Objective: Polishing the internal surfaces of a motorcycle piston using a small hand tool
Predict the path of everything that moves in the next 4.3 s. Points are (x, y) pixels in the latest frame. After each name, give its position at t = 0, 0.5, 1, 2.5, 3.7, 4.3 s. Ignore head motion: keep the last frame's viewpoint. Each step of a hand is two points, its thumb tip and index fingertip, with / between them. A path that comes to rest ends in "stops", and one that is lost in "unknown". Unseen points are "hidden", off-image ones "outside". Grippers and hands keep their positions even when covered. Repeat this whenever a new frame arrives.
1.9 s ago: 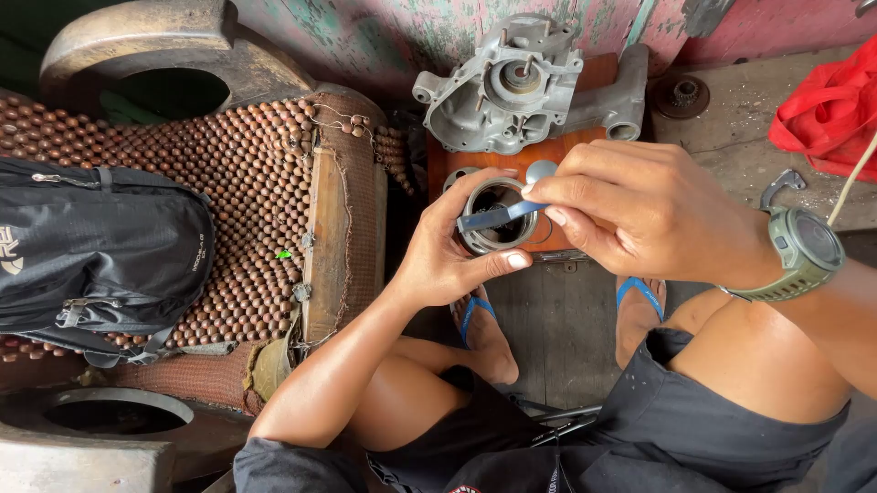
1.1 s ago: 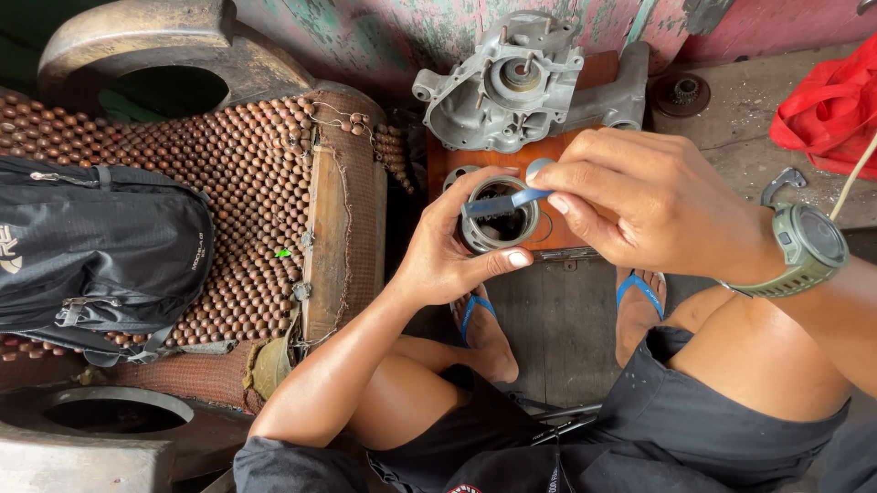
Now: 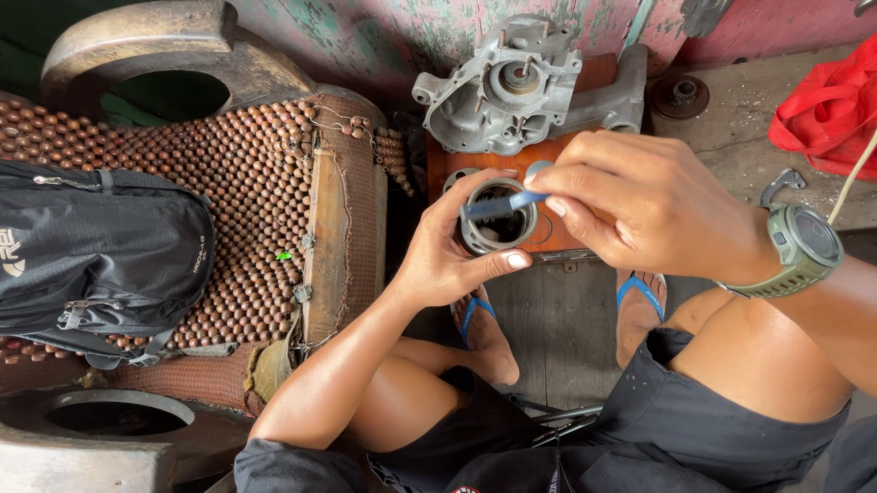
small blue-handled brush: (525, 199) (524, 205) (526, 200) (530, 197) (553, 186) (525, 192)
left hand: (526, 261)/(510, 177) (528, 263)/(510, 177) (528, 261)/(511, 177) (528, 261)/(511, 185) (519, 245)/(502, 157) (521, 249)/(496, 161)
right hand: (556, 198)/(534, 185) (557, 201)/(534, 192) (554, 197)/(536, 184) (556, 194)/(540, 182) (576, 183)/(561, 173) (550, 186)/(532, 177)

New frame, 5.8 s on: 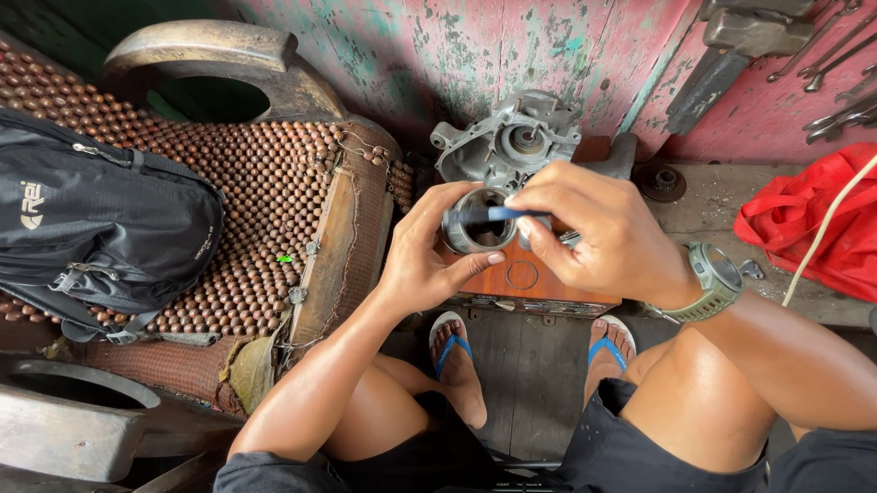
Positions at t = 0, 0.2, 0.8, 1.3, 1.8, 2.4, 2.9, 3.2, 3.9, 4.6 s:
hollow metal piston: (481, 222) (480, 222) (488, 227) (489, 228) (488, 228) (483, 224) (485, 225) (487, 226) (486, 235) (487, 241)
small blue-handled brush: (504, 214) (504, 224) (517, 211) (511, 233) (517, 229) (511, 233) (508, 236) (510, 240) (501, 241) (502, 247)
left hand: (505, 256)/(477, 187) (505, 254)/(480, 186) (506, 257)/(489, 188) (508, 257)/(489, 190) (511, 255)/(487, 185) (509, 253)/(485, 190) (508, 253)/(486, 191) (510, 256)/(487, 191) (507, 261)/(482, 205) (508, 268)/(496, 210)
right hand: (520, 217)/(511, 212) (520, 225)/(509, 222) (532, 216)/(520, 206) (524, 240)/(511, 230) (526, 236)/(513, 222) (523, 251)/(506, 226) (519, 256)/(499, 227) (522, 256)/(496, 228) (526, 256)/(489, 225) (527, 260)/(486, 231)

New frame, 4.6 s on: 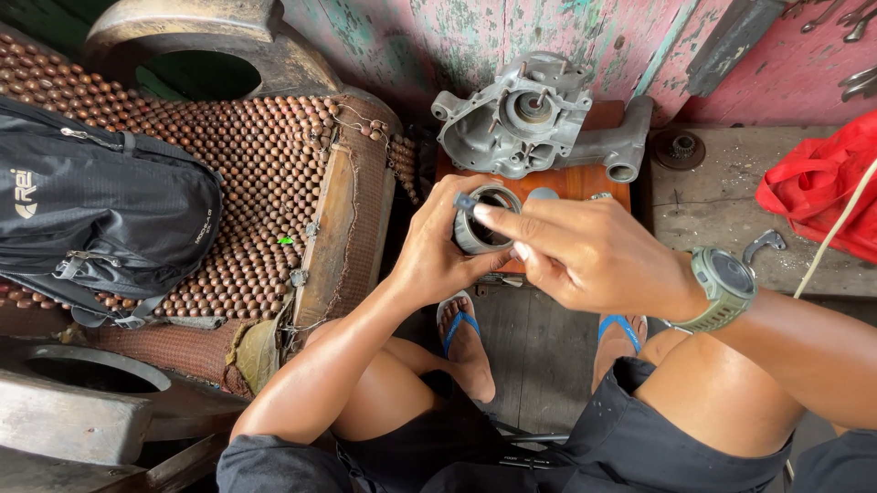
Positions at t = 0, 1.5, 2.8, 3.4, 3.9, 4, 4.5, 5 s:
small blue-handled brush: (503, 226) (499, 242) (502, 231) (506, 223) (500, 242) (500, 244) (506, 222) (501, 235)
right hand: (531, 239)/(485, 210) (517, 250)/(484, 229) (522, 238)/(491, 215) (527, 230)/(493, 207) (518, 245)/(487, 227) (517, 249)/(488, 232) (527, 227)/(494, 209) (521, 241)/(486, 217)

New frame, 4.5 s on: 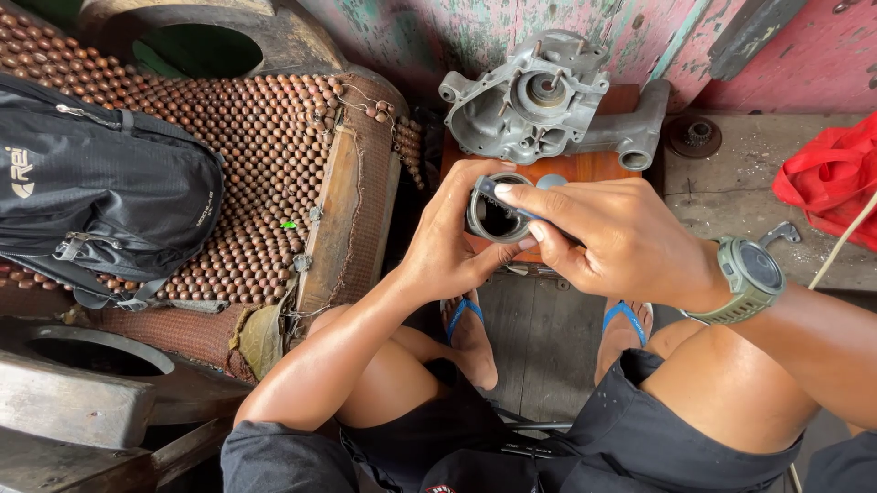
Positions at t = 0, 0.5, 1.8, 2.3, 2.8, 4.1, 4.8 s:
right hand: (544, 216)/(510, 197) (537, 231)/(502, 205) (533, 236)/(502, 208) (538, 224)/(514, 186) (529, 239)/(502, 200) (532, 231)/(510, 191) (529, 238)/(504, 204)

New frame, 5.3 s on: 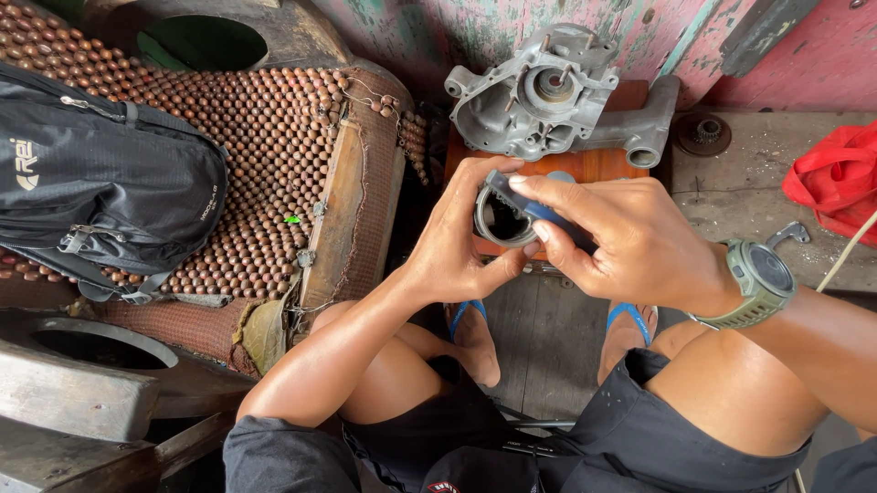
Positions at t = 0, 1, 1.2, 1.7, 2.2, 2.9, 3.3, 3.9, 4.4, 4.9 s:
small blue-handled brush: (537, 210) (536, 212) (532, 225) (535, 217) (536, 211) (539, 208) (538, 213) (536, 215) (538, 213) (527, 231)
left hand: (524, 244)/(517, 166) (532, 240)/(521, 170) (535, 248)/(523, 170) stops
right hand: (544, 222)/(524, 187) (544, 225)/(523, 188) (540, 237)/(517, 200) (540, 232)/(519, 191) (543, 227)/(522, 187) (546, 222)/(525, 184) (544, 228)/(523, 189) (543, 229)/(520, 191) (545, 230)/(523, 189) (536, 246)/(515, 209)

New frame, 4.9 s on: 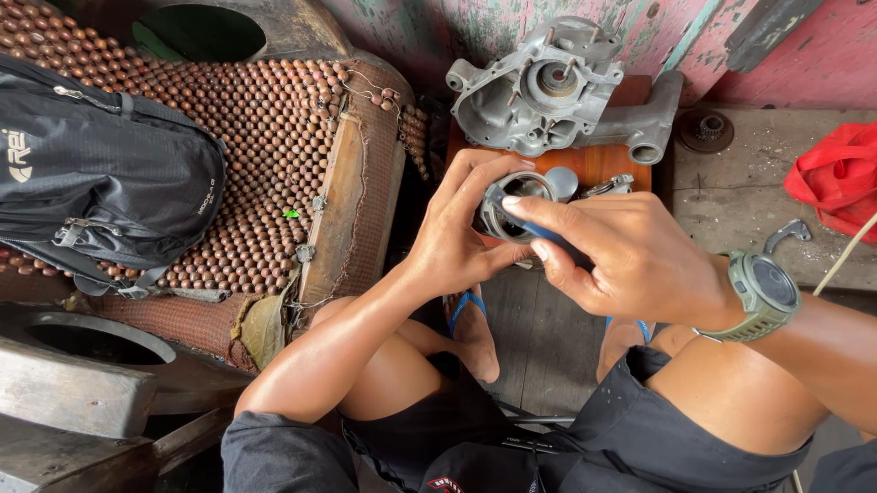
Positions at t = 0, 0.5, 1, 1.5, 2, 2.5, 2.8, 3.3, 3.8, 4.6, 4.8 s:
small blue-handled brush: (532, 227) (537, 219) (537, 217) (530, 228) (539, 213) (538, 220) (539, 212) (536, 221) (531, 227) (532, 224) (543, 209)
right hand: (540, 243)/(519, 206) (543, 232)/(522, 194) (547, 232)/(524, 193) (540, 240)/(519, 207) (548, 226)/(525, 188) (546, 234)/(522, 193) (548, 227)/(526, 187) (543, 237)/(521, 197) (540, 241)/(520, 205) (544, 235)/(521, 196) (549, 224)/(529, 181)

